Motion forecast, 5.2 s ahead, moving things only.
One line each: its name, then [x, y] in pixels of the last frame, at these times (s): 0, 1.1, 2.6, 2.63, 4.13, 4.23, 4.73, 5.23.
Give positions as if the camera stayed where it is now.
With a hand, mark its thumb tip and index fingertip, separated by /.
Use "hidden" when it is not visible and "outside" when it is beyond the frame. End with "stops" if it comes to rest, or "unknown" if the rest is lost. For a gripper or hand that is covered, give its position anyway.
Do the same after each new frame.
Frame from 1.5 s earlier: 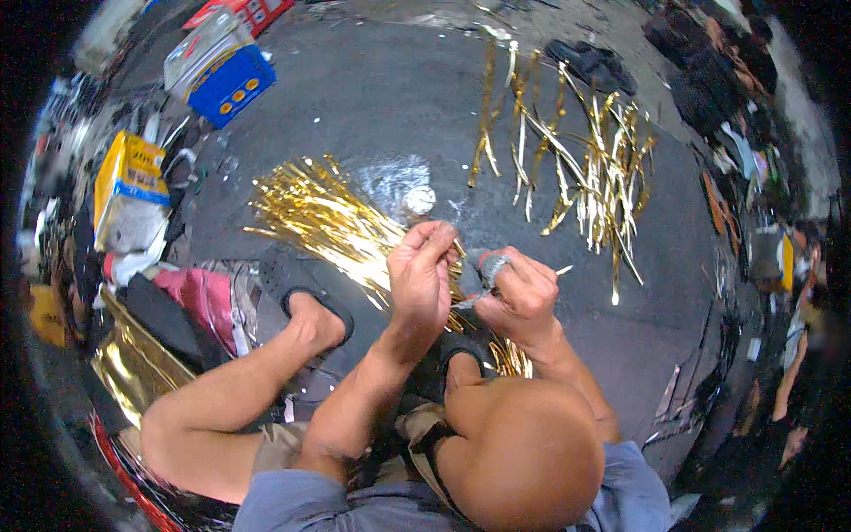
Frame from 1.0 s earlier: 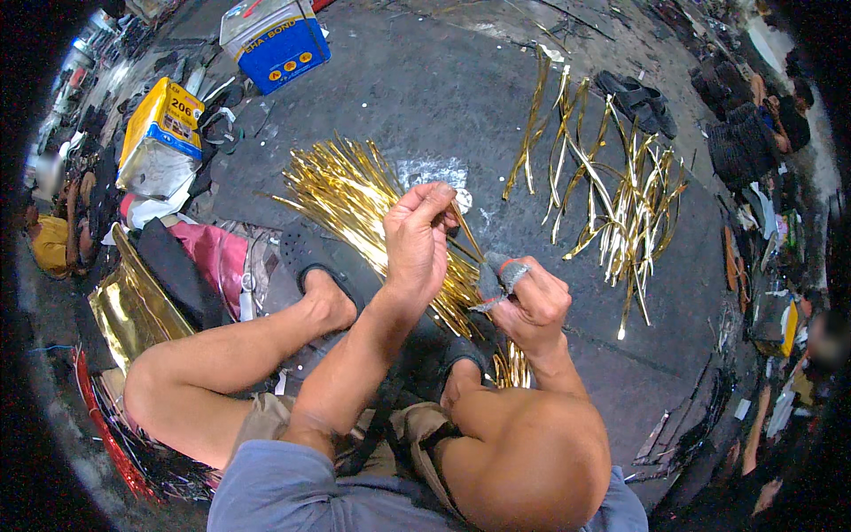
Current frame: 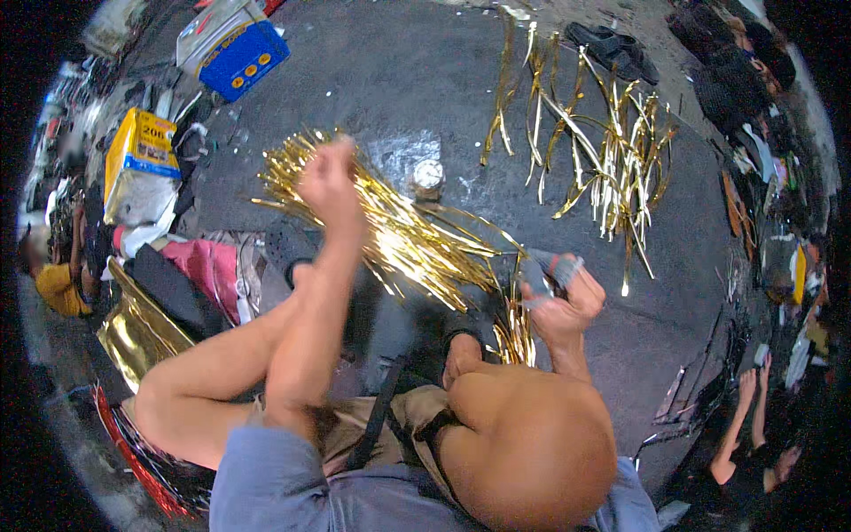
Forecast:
gold foil strip: [445, 210] [439, 242] hidden hidden hidden hidden hidden hidden
gold foil strip: hidden hidden hidden hidden [506, 259] [493, 247] [545, 303] [531, 274]
left hand: [341, 144]/[346, 157] [370, 156]/[378, 157] [271, 166]/[260, 168] [272, 166]/[253, 167] [484, 198]/[485, 195] [459, 155]/[462, 151] [529, 262]/[536, 238] [507, 242]/[507, 229]
right hand: [521, 281]/[542, 266] [499, 327]/[513, 312] [608, 269]/[619, 260] [629, 257]/[642, 250] [520, 307]/[546, 268] [537, 317]/[556, 274] [571, 313]/[610, 275] [533, 297]/[538, 262]

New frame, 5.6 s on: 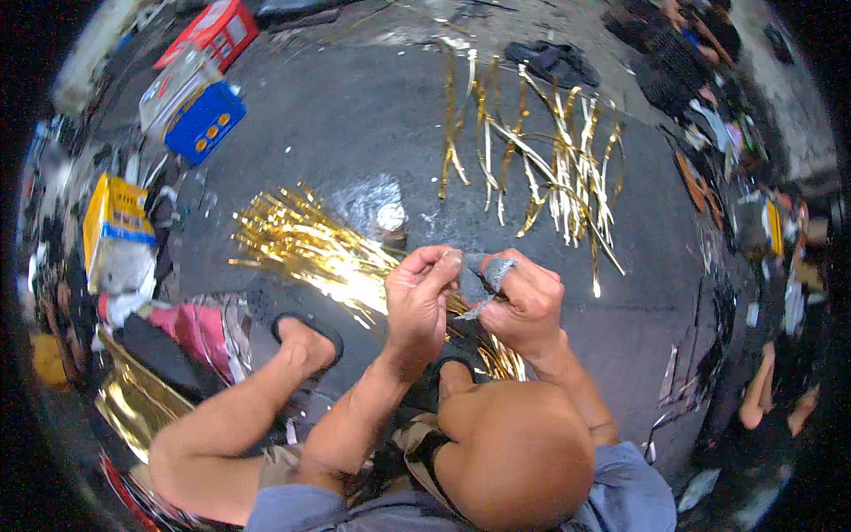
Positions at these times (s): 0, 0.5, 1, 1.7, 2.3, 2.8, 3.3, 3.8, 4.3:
gold foil strip: [473, 277] [418, 277] [352, 270] hidden hidden hidden hidden hidden hidden
gold foil strip: hidden hidden hidden [462, 266] [502, 293] [487, 291] [451, 277] [389, 287] [359, 293]
left hand: [452, 259]/[454, 252] [354, 202]/[355, 201] [249, 187]/[248, 192] [321, 235]/[303, 236] [489, 269]/[484, 264] [477, 259]/[472, 260] [434, 242]/[434, 244] [316, 199]/[315, 202] [237, 193]/[236, 199]
right hand: [478, 295]/[482, 271] [457, 315]/[466, 301] [471, 354]/[473, 332] [476, 268]/[481, 245] [502, 293]/[509, 256] [486, 284]/[493, 275] [457, 292]/[455, 271] [440, 331]/[443, 319] [484, 372]/[481, 350]

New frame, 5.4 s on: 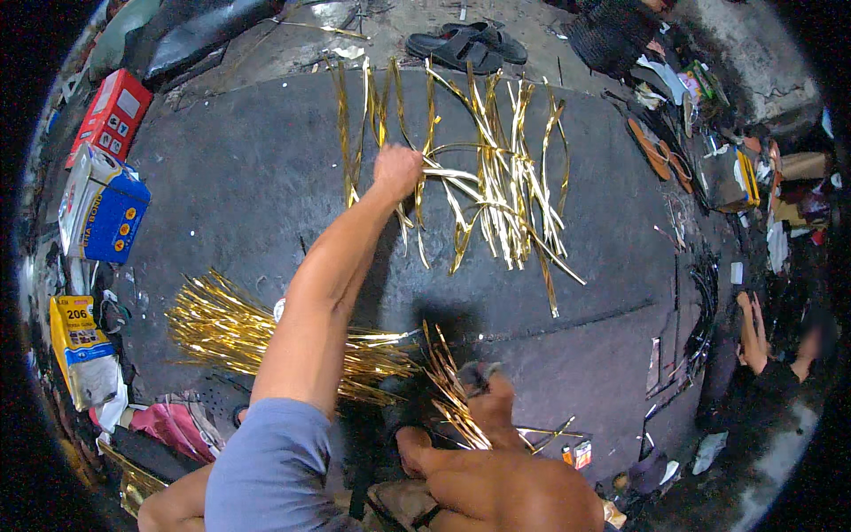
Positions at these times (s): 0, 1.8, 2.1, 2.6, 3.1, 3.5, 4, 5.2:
gold foil strip: [445, 173] [367, 388] [330, 385] [278, 365] [435, 377] [480, 352] [478, 361] hidden
left hand: [416, 166]/[412, 166] [338, 356]/[338, 355] [263, 325]/[264, 324] [187, 295]/[191, 295] [370, 306]/[370, 301] [460, 325]/[466, 304] [454, 285]/[455, 278] [458, 218]/[463, 199]
right hand: [470, 376]/[474, 366] [372, 395]/[373, 380] [361, 406]/[357, 394] [383, 417]/[382, 409] [504, 404]/[510, 385] [517, 399]/[524, 380] [514, 417]/[522, 402] [538, 402]/[554, 391]

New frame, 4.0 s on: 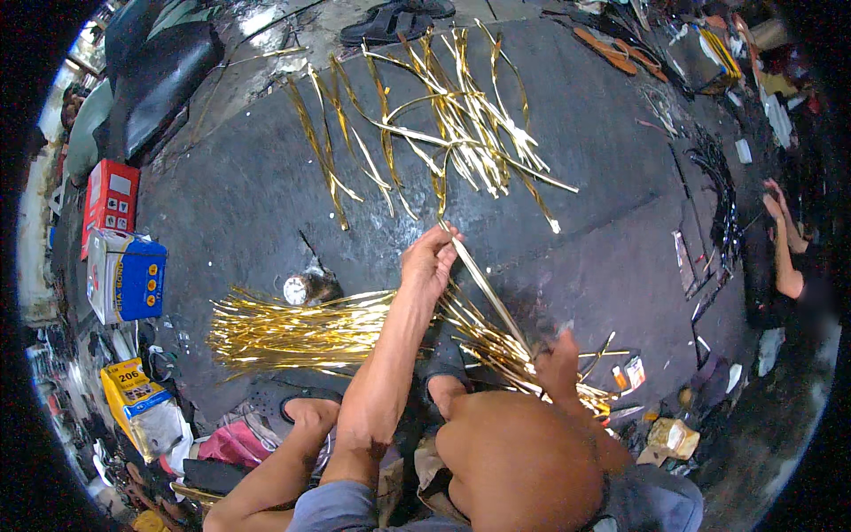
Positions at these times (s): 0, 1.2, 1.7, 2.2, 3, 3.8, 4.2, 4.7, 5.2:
gold foil strip: hidden [375, 123] [401, 144] [503, 284] [402, 312] [313, 351] [390, 314] hidden hidden
gold foil strip: [364, 154] [364, 154] [364, 154] [364, 154] [364, 154] [364, 154] [364, 154] [360, 150] [606, 252]
left hand: [443, 227]/[443, 221] [433, 168]/[432, 149] [496, 154]/[499, 140] [486, 272]/[483, 260] [371, 304]/[372, 295] [230, 318]/[231, 318] [313, 281]/[314, 283] [388, 187]/[389, 180] [578, 227]/[582, 217]
right hand: [545, 346]/[549, 327] [560, 321]/[574, 306] [578, 307]/[593, 281] [502, 301]/[505, 273] [398, 330]/[391, 315] [379, 370]/[372, 361] [472, 326]/[472, 296] [570, 371]/[581, 354] [576, 277]/[612, 226]

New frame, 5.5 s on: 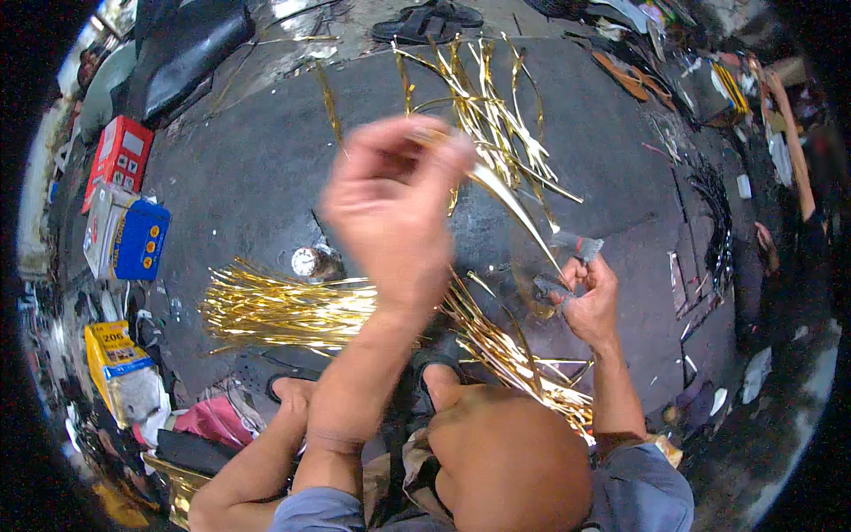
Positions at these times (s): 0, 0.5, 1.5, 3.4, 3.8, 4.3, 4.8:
gold foil strip: [519, 213] [470, 256] [351, 300] hidden hidden hidden hidden
gold foil strip: hidden hidden hidden [444, 281] [422, 270] [405, 297] [346, 317]
left hand: [472, 151]/[446, 132] [435, 240]/[432, 237] [285, 268]/[287, 263] [429, 254]/[412, 241] [389, 257]/[386, 247] [374, 272]/[378, 262] [283, 275]/[285, 271]
right hand: [550, 286]/[566, 237] [482, 297]/[503, 235] [373, 325]/[378, 305] [448, 279]/[458, 243] [416, 281]/[416, 252] [404, 294]/[404, 275] [376, 335]/[375, 322]

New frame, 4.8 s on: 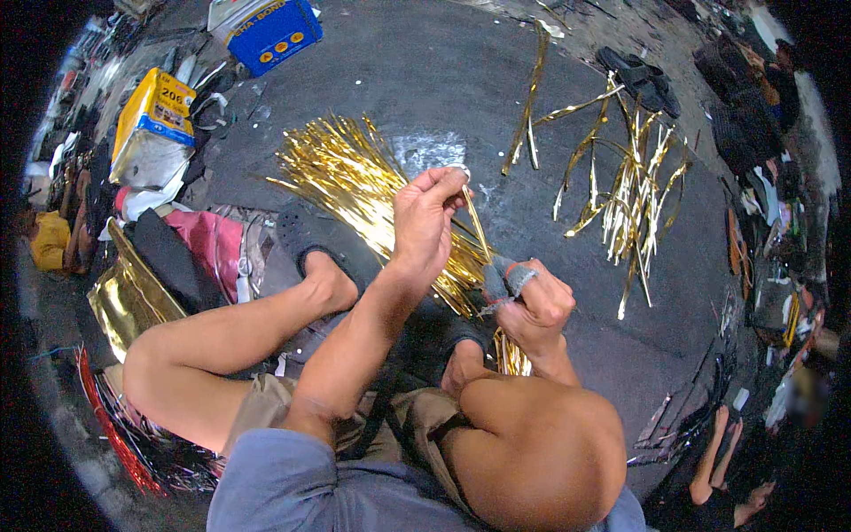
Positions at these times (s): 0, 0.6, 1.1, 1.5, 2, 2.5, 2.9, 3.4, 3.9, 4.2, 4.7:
gold foil strip: [487, 253] [548, 269] hidden hidden hidden hidden hidden hidden hidden hidden hidden
gold foil strip: [528, 106] [528, 106] [524, 97] [723, 276] [617, 219] [526, 254] [524, 256] [495, 249] [545, 326] hidden hidden
gold foil strip: hidden hidden [499, 111] [651, 303] [591, 312] [591, 312] [591, 312] [591, 312] [591, 312] [593, 314] [599, 315]
left hand: [458, 172]/[460, 171] [513, 175]/[516, 181] [527, 148]/[525, 145] [774, 227]/[767, 213] [598, 85]/[599, 80] [519, 225]/[519, 217] [510, 222]/[510, 220] [437, 152]/[437, 149] [501, 235]/[507, 236] [540, 279]/[545, 274] [540, 277]/[541, 273]
right hand: [496, 286]/[508, 276] [580, 360]/[586, 347] [543, 413]/[551, 407] [714, 365]/[746, 326] [604, 337]/[622, 314] [531, 273]/[547, 249] [516, 262]/[539, 253] [508, 291]/[529, 287] [568, 404]/[573, 393] [540, 428]/[553, 422] [576, 310]/[589, 288]

